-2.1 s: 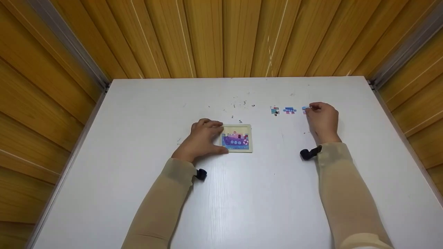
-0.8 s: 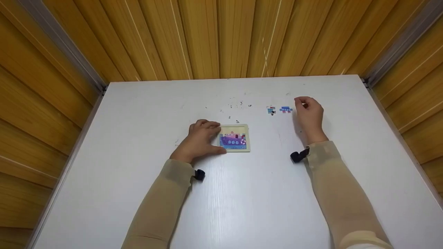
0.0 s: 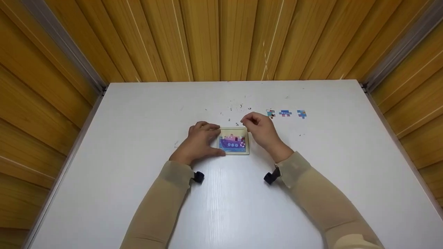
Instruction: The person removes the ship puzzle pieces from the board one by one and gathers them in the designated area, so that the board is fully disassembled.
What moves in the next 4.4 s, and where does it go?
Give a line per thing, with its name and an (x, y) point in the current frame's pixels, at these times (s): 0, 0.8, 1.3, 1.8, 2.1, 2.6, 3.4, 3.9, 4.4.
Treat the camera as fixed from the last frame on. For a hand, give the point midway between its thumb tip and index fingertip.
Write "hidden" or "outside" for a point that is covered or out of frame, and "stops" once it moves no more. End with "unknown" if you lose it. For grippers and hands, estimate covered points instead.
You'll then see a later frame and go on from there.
right hand: (246, 123) (230, 140) stops

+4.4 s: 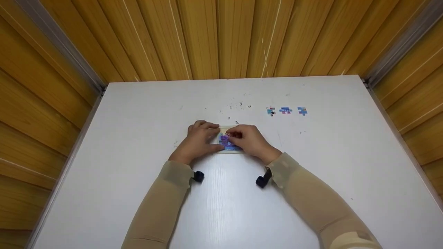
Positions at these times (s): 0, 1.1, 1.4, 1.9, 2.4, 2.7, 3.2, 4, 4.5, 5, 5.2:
purple and blue ship bow puzzle piece: (225, 138) (262, 116) (271, 114) (274, 120) (274, 124) stops
right hand: (231, 139) (271, 118) (279, 118) (282, 122) (282, 125) (282, 125) (282, 123) (253, 120) (242, 127) (236, 138) (235, 140)

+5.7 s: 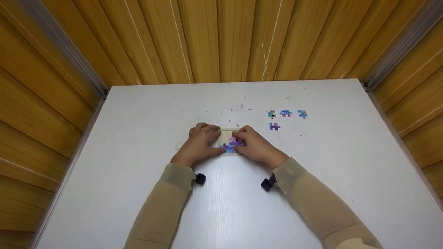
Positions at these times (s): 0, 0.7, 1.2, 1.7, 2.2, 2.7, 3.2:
pink and purple ship cabin puzzle piece: (233, 141) (233, 140) (233, 140) (233, 140) (233, 139) (236, 132) (242, 125)
right hand: (237, 142) (236, 143) (236, 143) (236, 143) (237, 140) (240, 133) (247, 127)

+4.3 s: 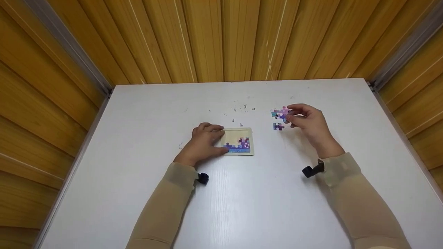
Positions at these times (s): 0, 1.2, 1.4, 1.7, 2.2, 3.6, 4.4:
pink and purple ship cabin puzzle piece: (284, 113) (293, 119) (294, 122) (295, 124) (294, 126) stops
right hand: (290, 114) (299, 120) (299, 122) (299, 124) (298, 126) (299, 127) (288, 116)

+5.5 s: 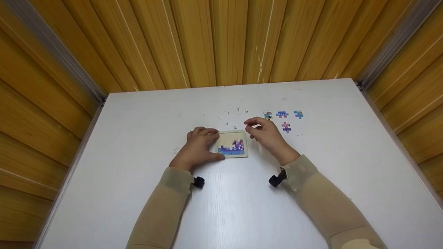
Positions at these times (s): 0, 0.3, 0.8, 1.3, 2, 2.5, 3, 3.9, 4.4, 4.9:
purple and white ship stern puzzle piece: (239, 143) (239, 143) (239, 143) (238, 143) (238, 143) (238, 142) (238, 143) (240, 136) (249, 132) (269, 126)
right hand: (249, 128) (244, 135) (241, 143) (241, 144) (240, 145) (240, 145) (241, 144) (247, 138) (255, 136) (275, 131)

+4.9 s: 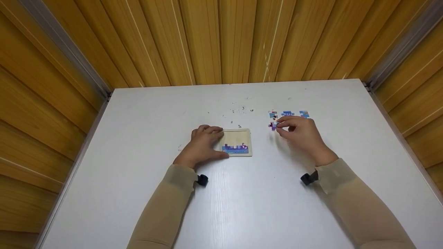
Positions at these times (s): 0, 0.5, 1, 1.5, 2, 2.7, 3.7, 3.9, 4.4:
purple and white ship stern puzzle piece: (274, 126) (286, 123) (296, 123) (303, 123) (305, 125) (307, 126) (307, 126) (306, 126) hidden
right hand: (281, 131) (292, 128) (302, 126) (309, 127) (313, 128) (314, 128) (314, 126) (311, 123) (289, 118)

